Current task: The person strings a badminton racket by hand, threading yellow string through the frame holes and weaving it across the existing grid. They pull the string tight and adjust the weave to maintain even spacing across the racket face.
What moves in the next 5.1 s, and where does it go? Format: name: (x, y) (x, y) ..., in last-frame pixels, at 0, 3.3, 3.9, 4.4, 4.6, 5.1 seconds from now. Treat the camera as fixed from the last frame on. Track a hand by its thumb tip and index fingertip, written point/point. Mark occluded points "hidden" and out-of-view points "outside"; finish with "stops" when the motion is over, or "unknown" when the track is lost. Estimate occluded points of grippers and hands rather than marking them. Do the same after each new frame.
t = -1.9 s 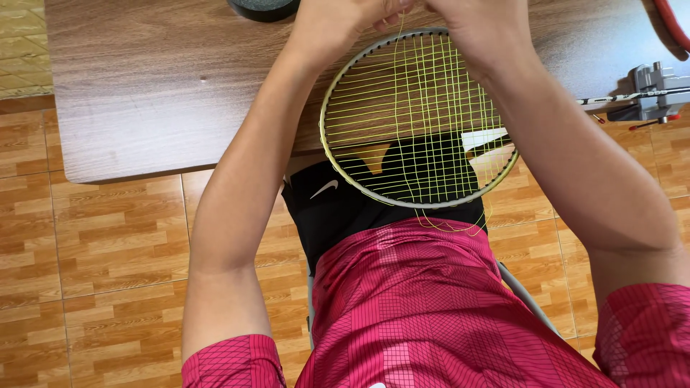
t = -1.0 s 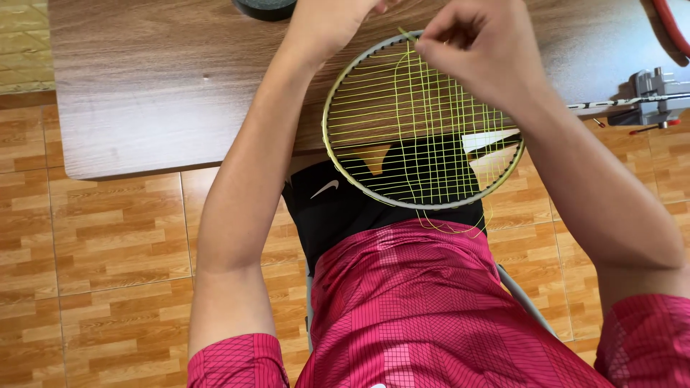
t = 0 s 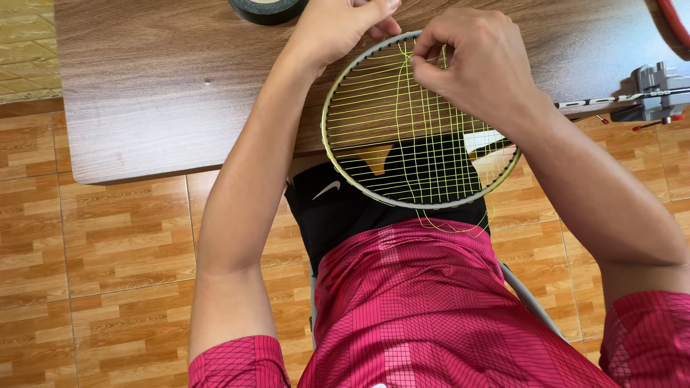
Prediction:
yellow racket string: (409, 56) outside outside outside (373, 5) (376, 11)
left hand: (396, 2)/(394, 19) (367, 27)/(365, 20) (385, 2)/outside (381, 2)/(374, 8) (377, 4)/(371, 9) (381, 19)/(371, 5)

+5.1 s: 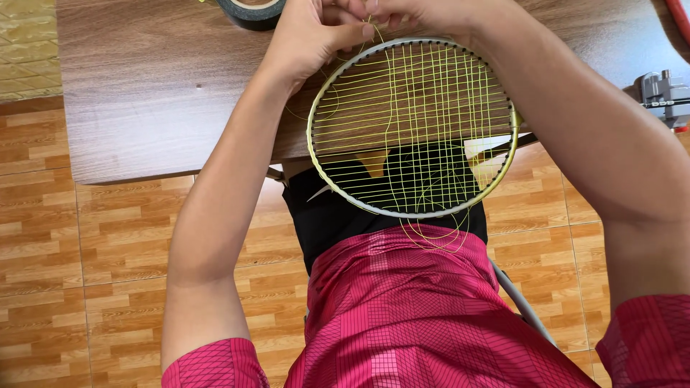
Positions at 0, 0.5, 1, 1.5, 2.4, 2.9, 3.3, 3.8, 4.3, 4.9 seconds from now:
left hand: (372, 33)/(362, 20) (373, 37)/(373, 33) (372, 38)/(369, 40) (374, 31)/(372, 39) (378, 40)/(374, 46) (372, 60)/(375, 4) (380, 55)/(380, 3) (380, 54)/(384, 9) (381, 58)/(385, 7) (373, 63)/(389, 11)
right hand: (371, 10)/(372, 25) (374, 16)/(380, 33) (374, 20)/(373, 38) (383, 19)/(381, 35) (384, 25)/(383, 34) (378, 40)/(377, 40) (381, 35)/(379, 37) (382, 31)/(380, 41) (382, 30)/(380, 36) (377, 33)/(376, 35)

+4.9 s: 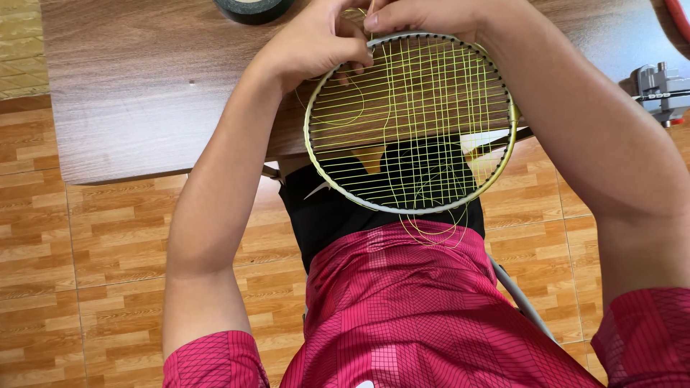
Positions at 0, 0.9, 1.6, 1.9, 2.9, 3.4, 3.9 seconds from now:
left hand: (368, 58)/(384, 5) (372, 47)/outside (372, 52)/(376, 1) (374, 53)/(376, 9) (370, 63)/(383, 5) (370, 58)/(380, 6) (373, 57)/outside
right hand: (372, 28)/(371, 30) (375, 13)/(372, 21) (375, 21)/(374, 34) (375, 22)/(374, 25) (375, 24)/(375, 27) (373, 29)/(374, 30) (373, 14)/(371, 26)

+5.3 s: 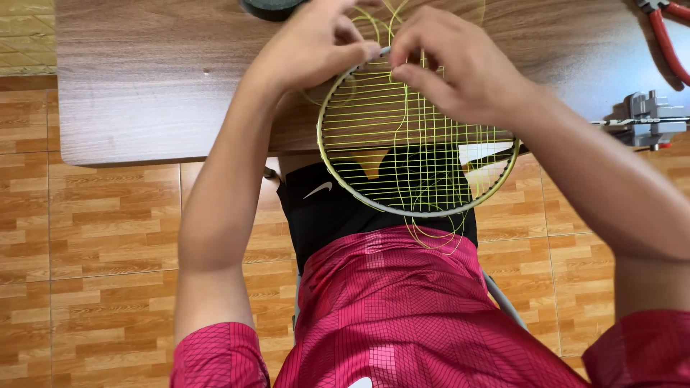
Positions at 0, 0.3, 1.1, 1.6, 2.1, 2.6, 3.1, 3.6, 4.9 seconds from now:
yellow racket string: (386, 38) (375, 30) (347, 39) (344, 38) (345, 33) (348, 32) (349, 30) (349, 29) (347, 36)
left hand: (374, 50)/(378, 15) (381, 68)/(375, 31) (365, 84)/(360, 77) (356, 91)/(349, 87) (359, 96)/(351, 90) (371, 97)/(363, 91) (370, 96)/(366, 92) (361, 98)/(358, 91) (372, 109)/(364, 103)
right hand: (397, 72)/(404, 64) (412, 46)/(415, 49) (386, 76)/(387, 62) (388, 81)/(390, 70) (383, 90)/(388, 79) (384, 96)/(392, 86) stops

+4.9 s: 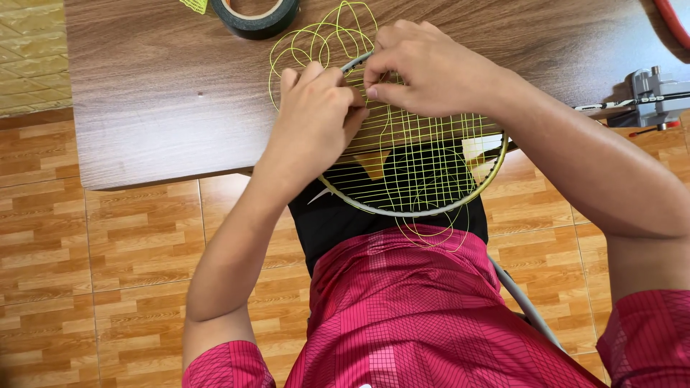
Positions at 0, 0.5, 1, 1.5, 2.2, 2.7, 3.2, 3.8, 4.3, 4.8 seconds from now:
yellow racket string: (334, 45) (334, 47) (333, 42) (334, 42) (336, 62) stops
left hand: (363, 114)/(356, 109) (369, 110)/(363, 110) (361, 116)/(357, 116) (357, 105)/(356, 108) (334, 120)/(327, 122) (305, 177)/(307, 177) (346, 171)/(346, 141) (366, 159)/(361, 123) (363, 157)/(351, 122) (365, 153)/(361, 122)
right hand: (372, 98)/(379, 90) (380, 100)/(380, 90) (391, 118)/(380, 116) (386, 119)/(380, 114) (370, 125)/(366, 113) (377, 112)/(381, 105) (374, 116)/(381, 107) (373, 123)/(375, 113) (378, 122)/(380, 115) (377, 125)/(373, 118)

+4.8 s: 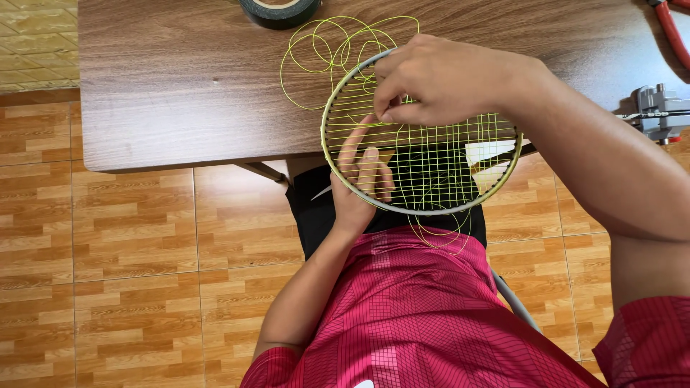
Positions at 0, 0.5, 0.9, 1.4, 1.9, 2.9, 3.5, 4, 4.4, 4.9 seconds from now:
left hand: (375, 150)/(371, 120) (344, 169)/(347, 158) (334, 133)/(336, 124) (364, 125)/(365, 119) (368, 123)/(366, 120) (362, 128)/(357, 126) (367, 131)/(361, 124) (375, 123)/(366, 120) (377, 128)/(369, 123) (380, 128)/(363, 126)

